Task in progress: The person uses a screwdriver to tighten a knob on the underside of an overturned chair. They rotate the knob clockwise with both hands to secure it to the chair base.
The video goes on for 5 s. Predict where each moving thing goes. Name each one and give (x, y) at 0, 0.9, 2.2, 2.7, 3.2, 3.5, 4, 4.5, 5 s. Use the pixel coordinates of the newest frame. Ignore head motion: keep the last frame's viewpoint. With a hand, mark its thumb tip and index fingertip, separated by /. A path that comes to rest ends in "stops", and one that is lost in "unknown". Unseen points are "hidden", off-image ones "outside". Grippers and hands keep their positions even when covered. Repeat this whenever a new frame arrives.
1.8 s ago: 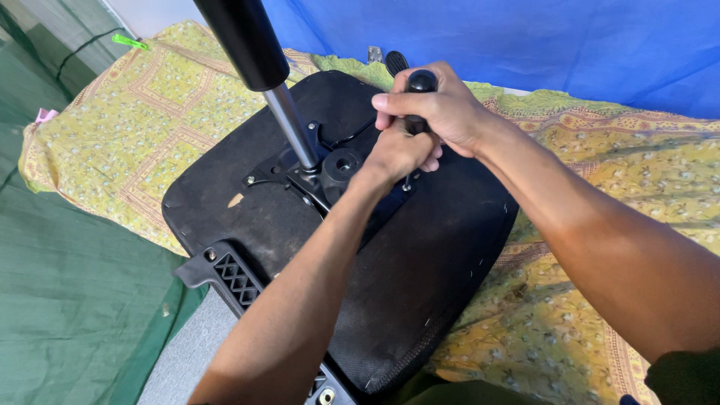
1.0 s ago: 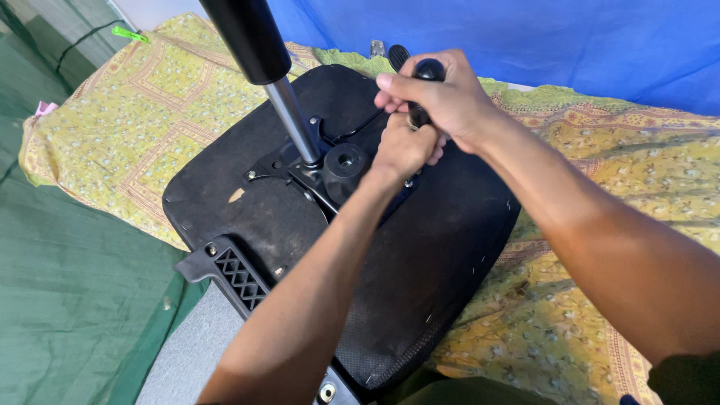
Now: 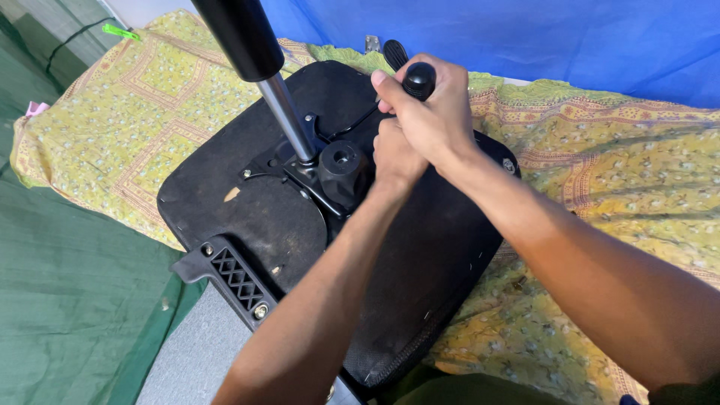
black-handled screwdriver: (417, 90) (411, 108) (415, 83) (413, 111) (420, 83) (414, 108) (420, 82) (407, 109) (417, 104)
left hand: (442, 127)/(424, 133) (436, 125)/(428, 133) (441, 121)/(428, 134) (430, 135)/(428, 144) (444, 137)/(425, 134) (430, 126)/(427, 139) (441, 128)/(425, 135) (435, 119)/(423, 134) (438, 122)/(436, 133)
right hand: (376, 76)/(390, 95) (374, 72)/(385, 93) (378, 78)/(390, 84) (378, 83)/(394, 100) (375, 73)/(395, 95) (377, 76)/(394, 92) (374, 65)/(395, 90) (373, 64)/(384, 77) (383, 68)/(398, 88)

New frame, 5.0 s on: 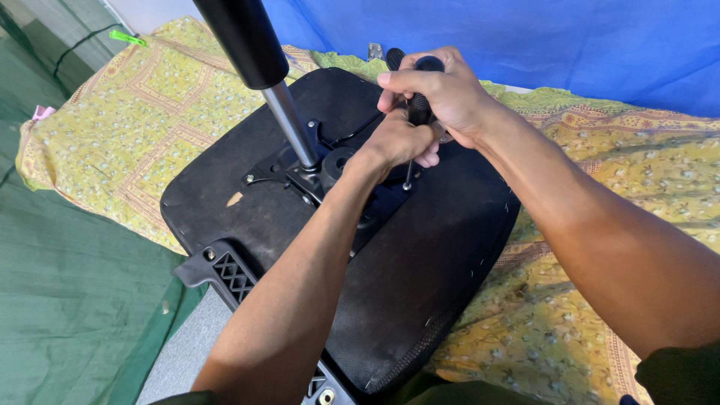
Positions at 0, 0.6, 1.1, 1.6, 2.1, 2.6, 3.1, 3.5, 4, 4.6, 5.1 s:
black-handled screwdriver: (419, 111) (415, 113) (427, 83) (417, 113) (418, 114) (419, 77) (414, 111) (415, 115) (418, 110) (419, 111) (427, 87)
left hand: (440, 129)/(437, 140) (442, 136)/(431, 147) (445, 137)/(426, 140) (436, 128)/(436, 137) (444, 134)/(433, 135) (446, 121)/(426, 132) (434, 125)/(430, 137) (449, 128)/(435, 131) (444, 117)/(429, 124) (437, 129)/(434, 145) (453, 128)/(431, 129)
right hand: (385, 77)/(400, 96) (380, 69)/(396, 94) (385, 64)/(399, 84) (381, 84)/(394, 100) (388, 77)/(397, 97) (379, 67)/(393, 80) (382, 78)/(390, 96) (387, 69)/(400, 97) (386, 66)/(399, 87) (387, 82)/(408, 98) (385, 73)/(404, 99)

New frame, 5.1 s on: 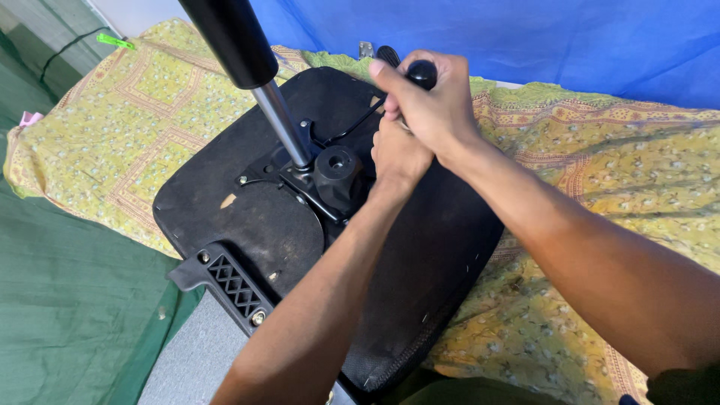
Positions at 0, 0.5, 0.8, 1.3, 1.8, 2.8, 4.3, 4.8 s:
black-handled screwdriver: (420, 82) (408, 110) (406, 116) (399, 79) (410, 112) stops
left hand: (446, 123)/(424, 125) (437, 119)/(422, 131) (439, 126)/(419, 125) (428, 121)/(414, 131) (430, 128)/(427, 135) (433, 119)/(425, 131) (432, 122)/(428, 133) (426, 136)/(420, 141)
right hand: (377, 68)/(396, 94) (369, 67)/(387, 83) (369, 73)/(388, 98) (354, 81)/(374, 86) (366, 87)/(392, 99) (370, 67)/(384, 84) (374, 69)/(386, 84) (370, 69)/(393, 97)

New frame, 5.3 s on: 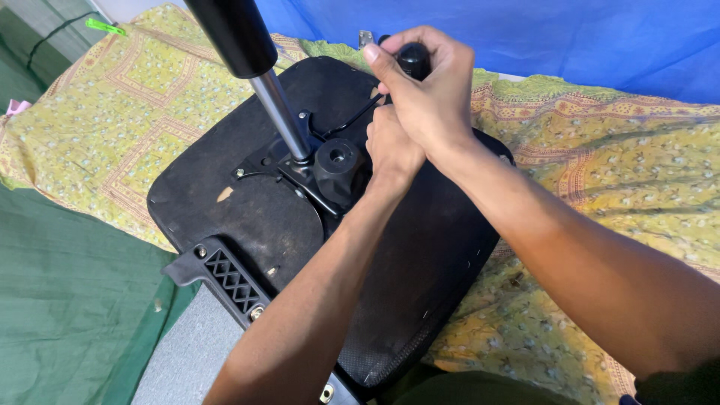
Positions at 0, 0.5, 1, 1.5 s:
black-handled screwdriver: (412, 71) (411, 107) (417, 106) (407, 104)
left hand: (438, 115)/(418, 118) (427, 124)/(419, 111) (440, 128)/(423, 134) (439, 115)/(423, 122)
right hand: (369, 48)/(381, 63) (373, 64)/(389, 87) (380, 63)/(406, 88) (381, 42)/(395, 78)

